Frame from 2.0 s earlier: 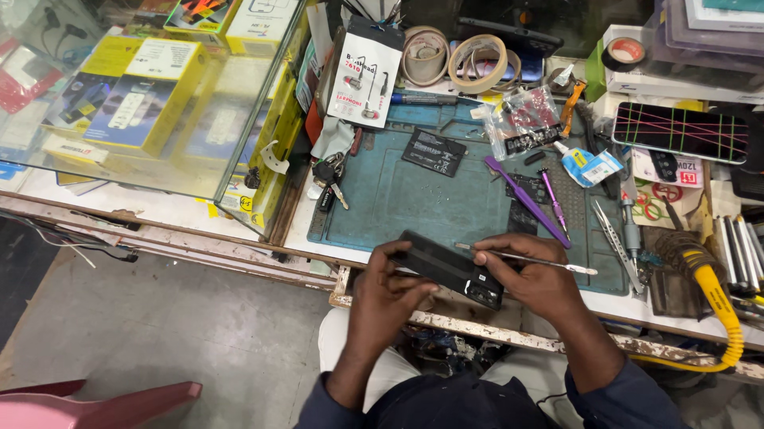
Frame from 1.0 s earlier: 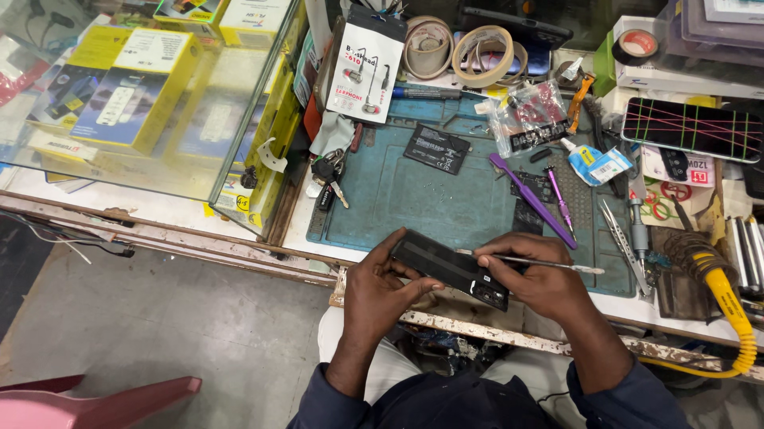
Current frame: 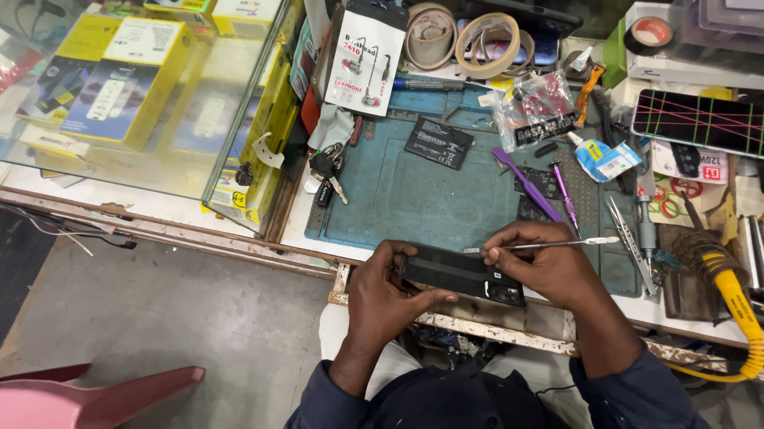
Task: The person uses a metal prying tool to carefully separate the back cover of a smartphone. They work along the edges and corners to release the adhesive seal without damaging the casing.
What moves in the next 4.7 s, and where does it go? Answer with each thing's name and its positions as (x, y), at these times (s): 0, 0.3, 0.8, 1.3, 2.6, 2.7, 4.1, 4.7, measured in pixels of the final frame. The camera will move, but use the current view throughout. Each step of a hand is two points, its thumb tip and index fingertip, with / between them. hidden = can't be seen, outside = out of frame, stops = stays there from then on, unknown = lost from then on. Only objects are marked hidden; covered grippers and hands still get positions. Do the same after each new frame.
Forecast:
thin metal prying tool: (541, 245) (537, 247) (536, 245) (534, 249) (523, 249) (521, 249) (511, 249) (510, 248)
right hand: (493, 255)/(490, 249) (491, 258)/(486, 250) (492, 255)/(489, 250) (488, 262)/(482, 250) (480, 257)/(475, 247) (480, 257)/(475, 247) (471, 258)/(465, 247) (467, 254)/(463, 246)

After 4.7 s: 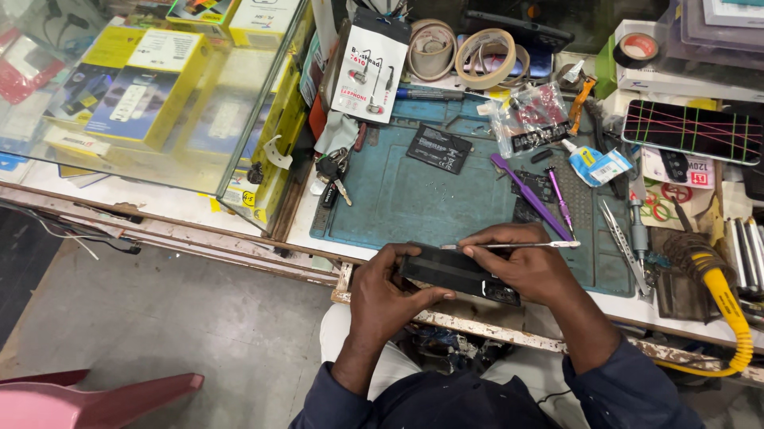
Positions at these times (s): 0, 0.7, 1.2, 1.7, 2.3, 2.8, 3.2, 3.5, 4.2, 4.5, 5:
thin metal prying tool: (510, 245) (508, 243) (505, 246) (501, 244) (505, 244) (502, 247) (502, 243) (500, 245) (507, 242) (506, 243) (494, 246)

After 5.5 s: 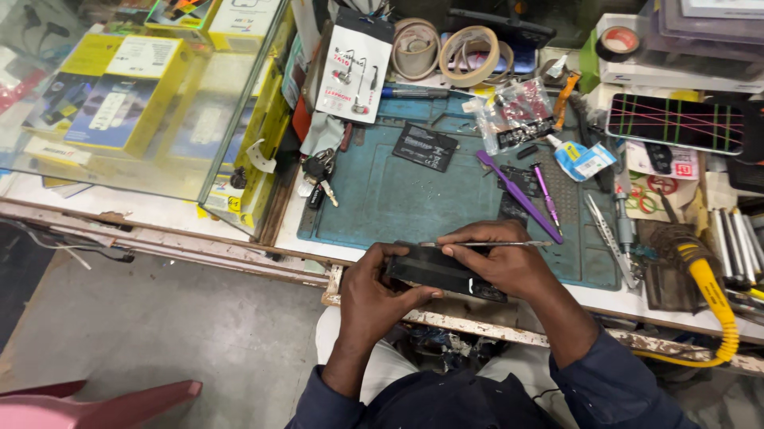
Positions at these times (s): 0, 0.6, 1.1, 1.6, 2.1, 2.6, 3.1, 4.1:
thin metal prying tool: (485, 244) (480, 244) (479, 242) (478, 239) (478, 233) (474, 238) (477, 233) (470, 233)

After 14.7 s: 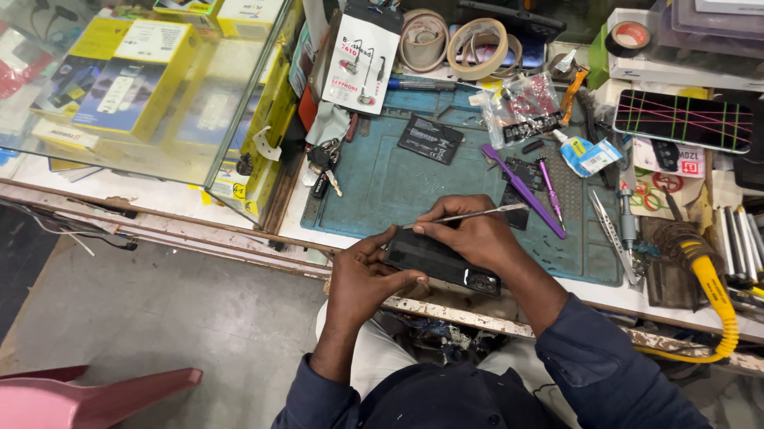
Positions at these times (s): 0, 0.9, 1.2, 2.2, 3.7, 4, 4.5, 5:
black smartphone: (443, 261) (442, 261) (432, 270) (425, 350) (443, 344) (442, 334) (450, 342) (451, 344)
thin metal prying tool: (464, 216) (467, 216) (535, 195) (573, 212) stops
metal tweezers: (612, 236) (612, 236) (612, 236) hidden (571, 283) (524, 292) (498, 300) (513, 285)
left hand: (420, 274)/(392, 228) (414, 264)/(394, 227) (398, 268)/(382, 231) (378, 309)/(399, 273) (431, 308)/(445, 268) (426, 302)/(438, 265) (445, 314)/(456, 281) (442, 315)/(454, 272)
right hand: (420, 231)/(424, 226) (424, 220)/(423, 217) (511, 182)/(502, 188) (591, 215)/(599, 201) (581, 266)/(563, 238) (521, 295)/(512, 263) (468, 308)/(473, 296) (487, 281)/(492, 278)

